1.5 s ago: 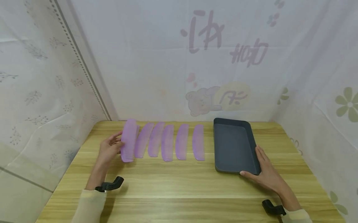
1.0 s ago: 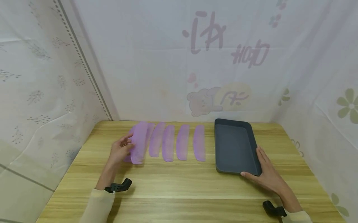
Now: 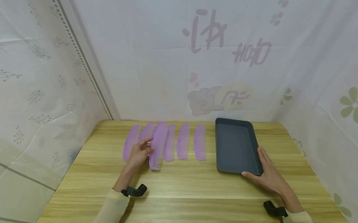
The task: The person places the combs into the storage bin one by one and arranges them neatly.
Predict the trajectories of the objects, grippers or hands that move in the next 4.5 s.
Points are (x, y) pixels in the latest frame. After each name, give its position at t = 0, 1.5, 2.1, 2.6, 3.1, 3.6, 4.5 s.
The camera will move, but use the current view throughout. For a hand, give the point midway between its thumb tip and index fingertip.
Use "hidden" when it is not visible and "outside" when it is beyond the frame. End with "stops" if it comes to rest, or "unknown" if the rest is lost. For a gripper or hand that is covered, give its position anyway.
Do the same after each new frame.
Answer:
purple plastic comb: (158, 147) (181, 150) (189, 149) (197, 148) (205, 146) (211, 144) (228, 144)
left hand: (148, 144) (172, 146) (180, 145) (187, 145) (195, 143) (201, 142) (219, 141)

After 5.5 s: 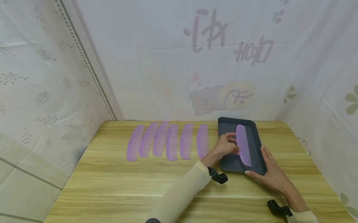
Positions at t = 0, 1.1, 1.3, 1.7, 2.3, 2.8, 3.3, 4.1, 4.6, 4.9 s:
purple plastic comb: (243, 145) (249, 147) stops
left hand: (235, 143) (242, 144) (243, 145) (243, 143) (241, 137) (229, 133) (220, 133) (202, 135) (185, 130) (179, 128)

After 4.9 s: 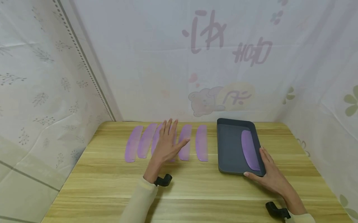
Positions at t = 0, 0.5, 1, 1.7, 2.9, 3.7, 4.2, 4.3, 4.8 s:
left hand: (178, 129) (166, 127) (154, 124) (136, 122) (124, 133) (128, 142) (127, 142) (127, 142) (124, 144)

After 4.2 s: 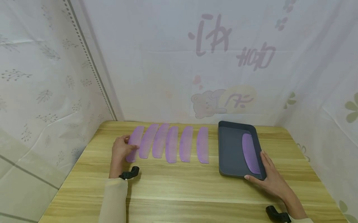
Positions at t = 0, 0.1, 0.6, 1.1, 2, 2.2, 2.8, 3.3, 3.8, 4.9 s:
purple plastic comb: (134, 144) (134, 144) (133, 144) (133, 145) (140, 139) (143, 138) (150, 137) (156, 137) (161, 138) (179, 143)
left hand: (128, 142) (128, 142) (125, 143) (124, 143) (130, 137) (132, 137) (140, 135) (147, 135) (152, 137) (169, 140)

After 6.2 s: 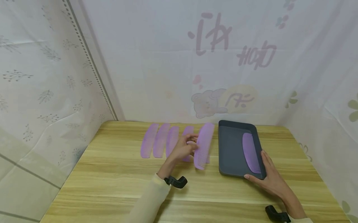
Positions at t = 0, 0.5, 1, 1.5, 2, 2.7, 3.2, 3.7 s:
purple plastic comb: (204, 146) (213, 146) (222, 147) (229, 147) (237, 147) (244, 149) (249, 150) (252, 152)
left hand: (195, 142) (204, 142) (214, 143) (222, 143) (230, 142) (237, 144) (241, 145) (244, 145)

